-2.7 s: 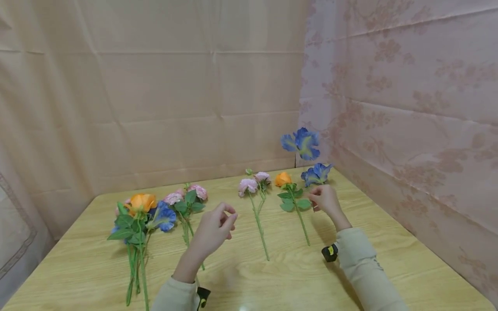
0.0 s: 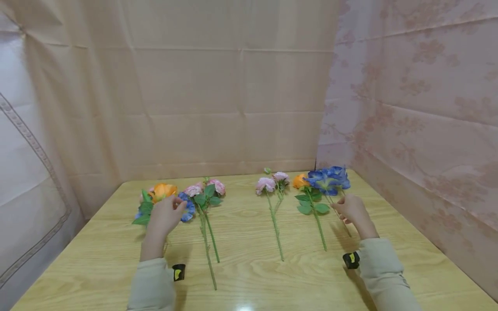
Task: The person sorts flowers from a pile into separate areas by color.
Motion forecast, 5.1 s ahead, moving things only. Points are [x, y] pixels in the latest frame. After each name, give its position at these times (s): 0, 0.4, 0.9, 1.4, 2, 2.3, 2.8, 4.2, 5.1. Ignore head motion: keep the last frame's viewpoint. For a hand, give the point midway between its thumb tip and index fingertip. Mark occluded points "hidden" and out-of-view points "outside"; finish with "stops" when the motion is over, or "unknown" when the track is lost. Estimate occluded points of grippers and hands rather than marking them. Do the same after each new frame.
orange rose with leaves: [161, 197] [161, 197] [162, 213] [169, 202] [177, 189] [198, 182] [230, 183] [255, 179] [302, 179]
left hand: [186, 205] [164, 227] [163, 236] unknown
right hand: [335, 208] [332, 208] [331, 208] [328, 205] [309, 207] [287, 210] [261, 230] [260, 238] [304, 218]

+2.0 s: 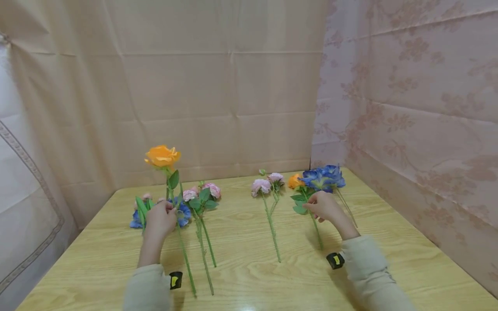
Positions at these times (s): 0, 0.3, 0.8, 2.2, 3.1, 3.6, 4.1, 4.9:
orange rose with leaves: [170, 194] [190, 186] [223, 186] [248, 181] [296, 179] [299, 191] stops
left hand: [174, 210] [195, 205] [226, 203] [243, 205] [242, 212] [244, 215] stops
right hand: [305, 206] [282, 211] [256, 231] [256, 239] [300, 218] [306, 221] stops

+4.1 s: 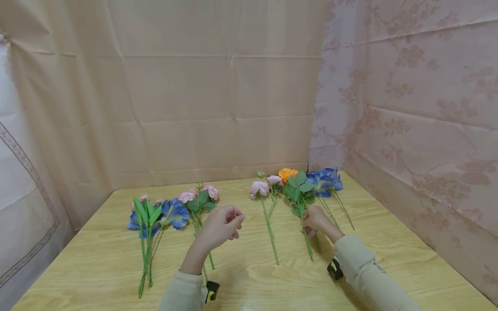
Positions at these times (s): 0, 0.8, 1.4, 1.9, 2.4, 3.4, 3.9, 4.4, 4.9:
pink tulip: [141, 230] [141, 230] [141, 230] [141, 230] [141, 230] [139, 230] [132, 213] [154, 189] [202, 184]
left hand: [245, 218] [244, 220] [206, 211] [160, 224] [143, 243] [143, 250] [139, 242] [165, 223] [209, 224]
right hand: [304, 226] [302, 226] [298, 226] [294, 230] [294, 232] [293, 234] [291, 235] [287, 236] [272, 234]

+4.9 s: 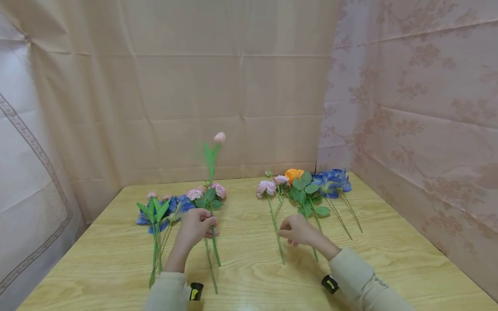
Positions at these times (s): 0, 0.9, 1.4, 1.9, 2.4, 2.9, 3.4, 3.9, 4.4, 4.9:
pink tulip: [211, 181] [261, 208] [257, 208] [248, 225] [245, 226] [245, 221] stops
left hand: [216, 222] [259, 248] [257, 255] [257, 259] [257, 261] [256, 262] [256, 263] [256, 264] [256, 263] [232, 246]
right hand: [278, 234] [255, 222] [252, 222] [250, 232] [248, 234] [250, 230] [250, 230] [250, 231] [252, 228] [251, 226]

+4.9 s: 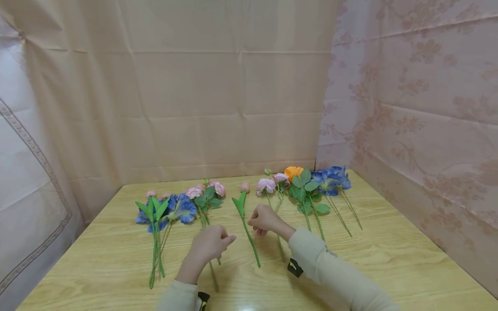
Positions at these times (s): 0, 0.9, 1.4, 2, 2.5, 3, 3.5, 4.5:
pink peony sprig with leaves: [202, 209] [202, 209] [202, 209] [202, 208] [202, 201] [214, 178] [235, 182] [269, 182]
left hand: [232, 245] [216, 249] [209, 249] [206, 247] [206, 231] [223, 224] [239, 232] [245, 238]
right hand: [251, 225] [248, 233] [249, 236] [249, 237] [248, 237] [236, 216] [234, 216] [267, 209]

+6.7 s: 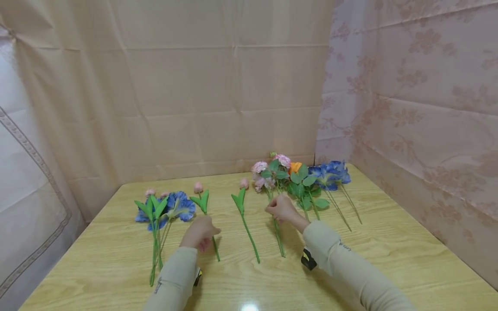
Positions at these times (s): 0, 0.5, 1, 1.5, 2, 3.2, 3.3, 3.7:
pink tulip: [206, 215] [208, 217] [206, 219] [203, 205] [217, 189] [226, 188] [227, 188] [240, 198]
left hand: [217, 232] [214, 237] [211, 237] [207, 230] [225, 218] [234, 219] [234, 220] [237, 222]
right hand: [267, 210] [267, 211] [267, 212] [264, 211] [243, 220] [234, 233] [235, 233] [245, 231]

